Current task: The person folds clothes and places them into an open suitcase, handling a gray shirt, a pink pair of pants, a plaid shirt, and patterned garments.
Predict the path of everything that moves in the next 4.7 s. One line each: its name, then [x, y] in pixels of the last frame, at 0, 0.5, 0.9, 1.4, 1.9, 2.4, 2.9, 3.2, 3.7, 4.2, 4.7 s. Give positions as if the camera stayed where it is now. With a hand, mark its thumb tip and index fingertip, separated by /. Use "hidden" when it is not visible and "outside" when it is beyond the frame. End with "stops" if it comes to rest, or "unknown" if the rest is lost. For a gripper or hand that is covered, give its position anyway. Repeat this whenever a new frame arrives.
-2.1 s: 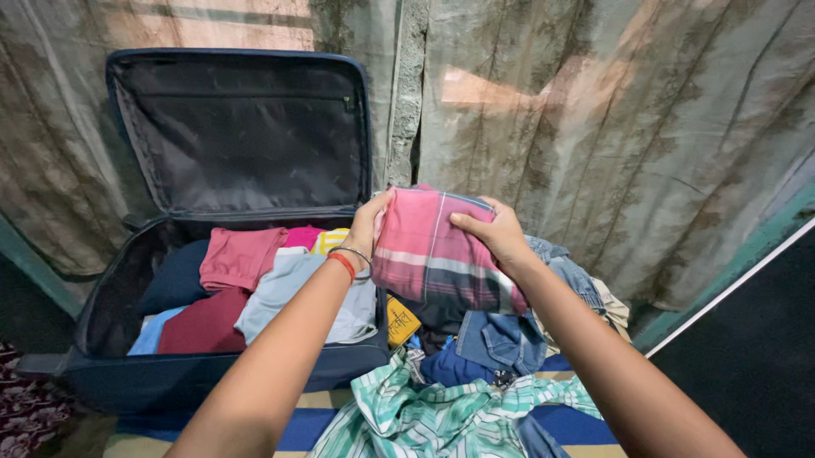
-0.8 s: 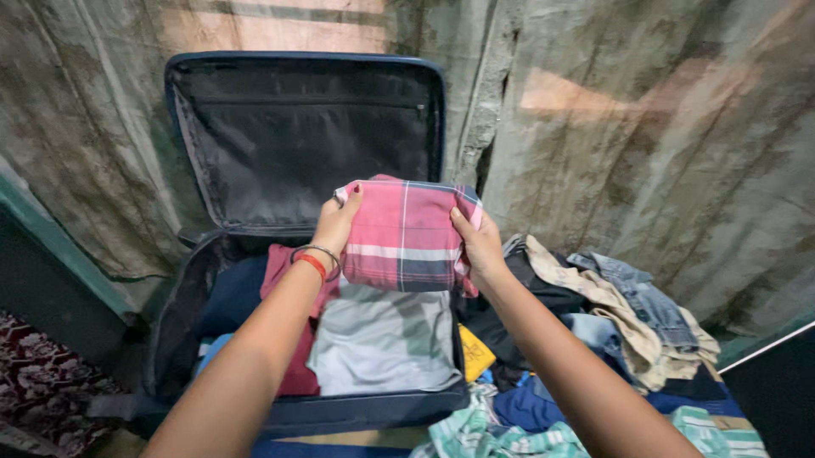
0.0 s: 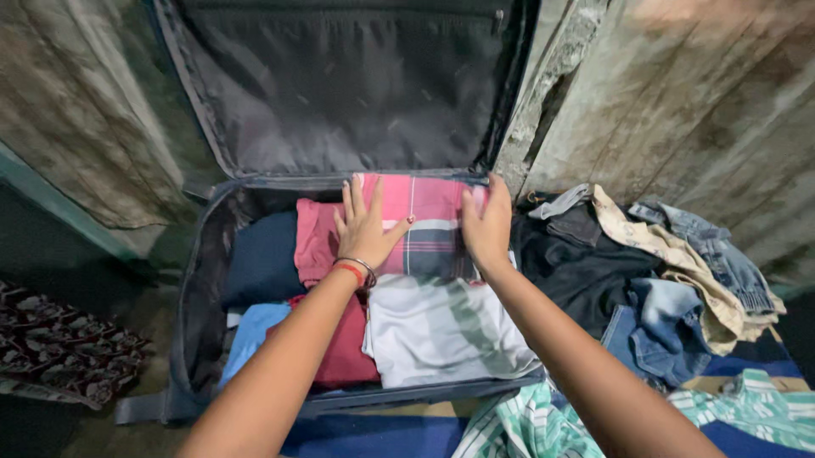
pink plaid shirt: [420, 226] [413, 232] [413, 232] [410, 230] [420, 225] [391, 236] stops
cream patterned pants: [675, 258] [675, 258] [675, 258] [675, 258] [675, 258] [675, 258] [675, 258] [659, 250] [684, 255] [702, 274] [721, 270]
left hand: [410, 223]/[376, 181] [413, 234]/[384, 197] [415, 232]/[383, 198] [414, 231]/[383, 196] [410, 229]/[383, 200] [541, 247]/[533, 235] [606, 261]/[594, 245] [628, 263]/[613, 244] [661, 283]/[673, 244] [733, 312]/[697, 259] [694, 202]/[683, 202]
right hand: [468, 195]/[495, 176] [419, 228]/[430, 200] [420, 229]/[430, 205] [421, 226]/[429, 201] [435, 243]/[445, 210] [552, 265]/[554, 252] [640, 257]/[641, 247] [667, 262]/[667, 260] [692, 281]/[712, 267] [727, 273]/[717, 268] [787, 189]/[759, 184]

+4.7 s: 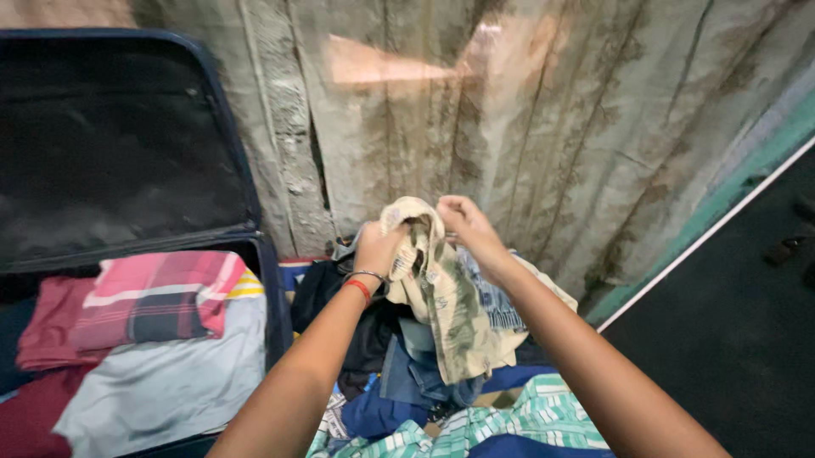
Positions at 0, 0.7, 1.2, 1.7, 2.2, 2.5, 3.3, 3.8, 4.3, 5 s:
cream patterned pants: [436, 282] [334, 273] [318, 276] [280, 289] [265, 277] [259, 293] [308, 349] [313, 355] [336, 347] [341, 348]
left hand: [405, 228]/[406, 228] [274, 172]/[286, 177] [278, 217]/[291, 214] [264, 233]/[269, 207] [205, 216]/[210, 200] [198, 222]/[208, 209] [299, 238]/[311, 230] [310, 246]/[312, 250] [232, 221]/[237, 214] [185, 239]/[184, 237]
right hand: [449, 208]/[441, 206] [379, 289]/[376, 288] [352, 203]/[339, 204] [278, 195]/[290, 211] [335, 278]/[325, 272] [311, 202]/[290, 199] [278, 314]/[312, 243] [350, 287]/[339, 271] [399, 315]/[407, 298] [458, 299]/[455, 282]

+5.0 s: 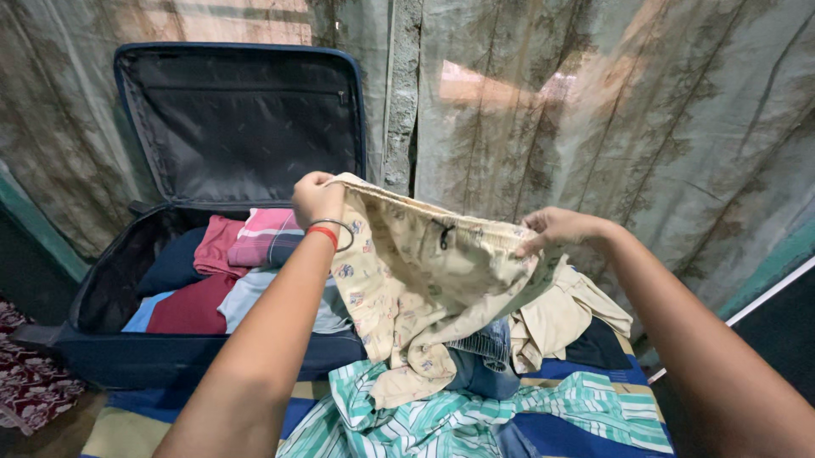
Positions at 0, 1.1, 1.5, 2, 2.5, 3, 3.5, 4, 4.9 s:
cream patterned pants: [427, 280] [422, 277] [416, 284] [394, 270] [396, 260] [412, 251] [382, 263] [402, 277] [387, 280]
left hand: [336, 182]/[334, 181] [343, 177]/[359, 186] [433, 186]/[430, 205] [372, 177]/[391, 177] [364, 173]/[383, 184] [374, 209]/[386, 219] [365, 163]/[388, 172] [399, 204]/[394, 206] [367, 174]/[410, 187]
right hand: [522, 257]/[519, 249] [520, 211]/[514, 201] [438, 172]/[442, 179] [417, 191]/[445, 163] [407, 180]/[407, 170] [445, 153]/[451, 154] [379, 252]/[404, 225] [395, 201]/[399, 195] [411, 174]/[418, 165]

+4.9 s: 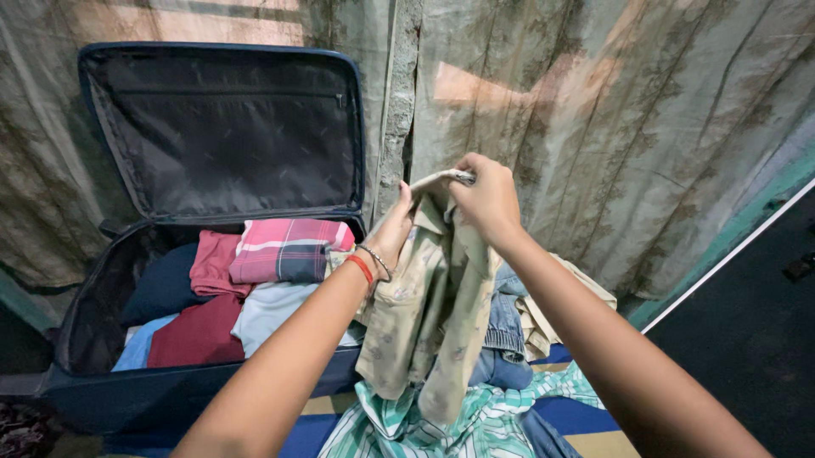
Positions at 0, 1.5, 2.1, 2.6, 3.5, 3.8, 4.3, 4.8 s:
cream patterned pants: [430, 293] [420, 281] [439, 262] [460, 258] [459, 273] [485, 279] [471, 261] [471, 282]
left hand: [403, 185]/[440, 196] [375, 199]/[384, 206] [372, 196]/[373, 199] [389, 215]/[403, 196] [485, 192]/[486, 174] [451, 239]/[451, 202] [409, 253]/[412, 246] [425, 225]/[429, 228]
right hand: [453, 184]/[457, 175] [484, 211]/[480, 200] [520, 188]/[514, 189] [551, 182]/[536, 183] [486, 216]/[484, 167] [479, 205]/[477, 186] [534, 194]/[530, 180] [523, 245]/[498, 234]

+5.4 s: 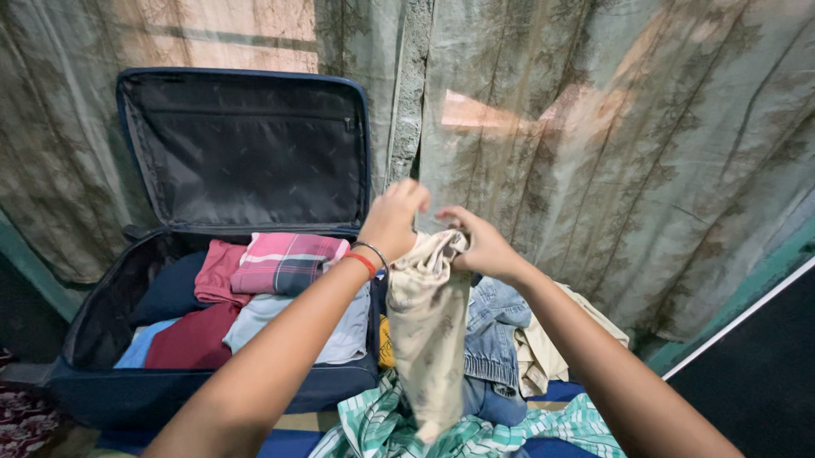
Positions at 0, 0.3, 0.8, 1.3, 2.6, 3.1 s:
cream patterned pants: [427, 318] [448, 308] [450, 303] [440, 313] [442, 277] [436, 284]
left hand: [423, 230]/[426, 213] [412, 227]/[419, 245] [441, 266]/[439, 213] [447, 254]/[452, 234] [403, 235]/[414, 242] [408, 224]/[422, 229]
right hand: [455, 267]/[436, 216] [453, 248]/[447, 230] [457, 243]/[453, 189] [463, 240]/[464, 180] [474, 251]/[492, 222] [447, 264]/[449, 234]

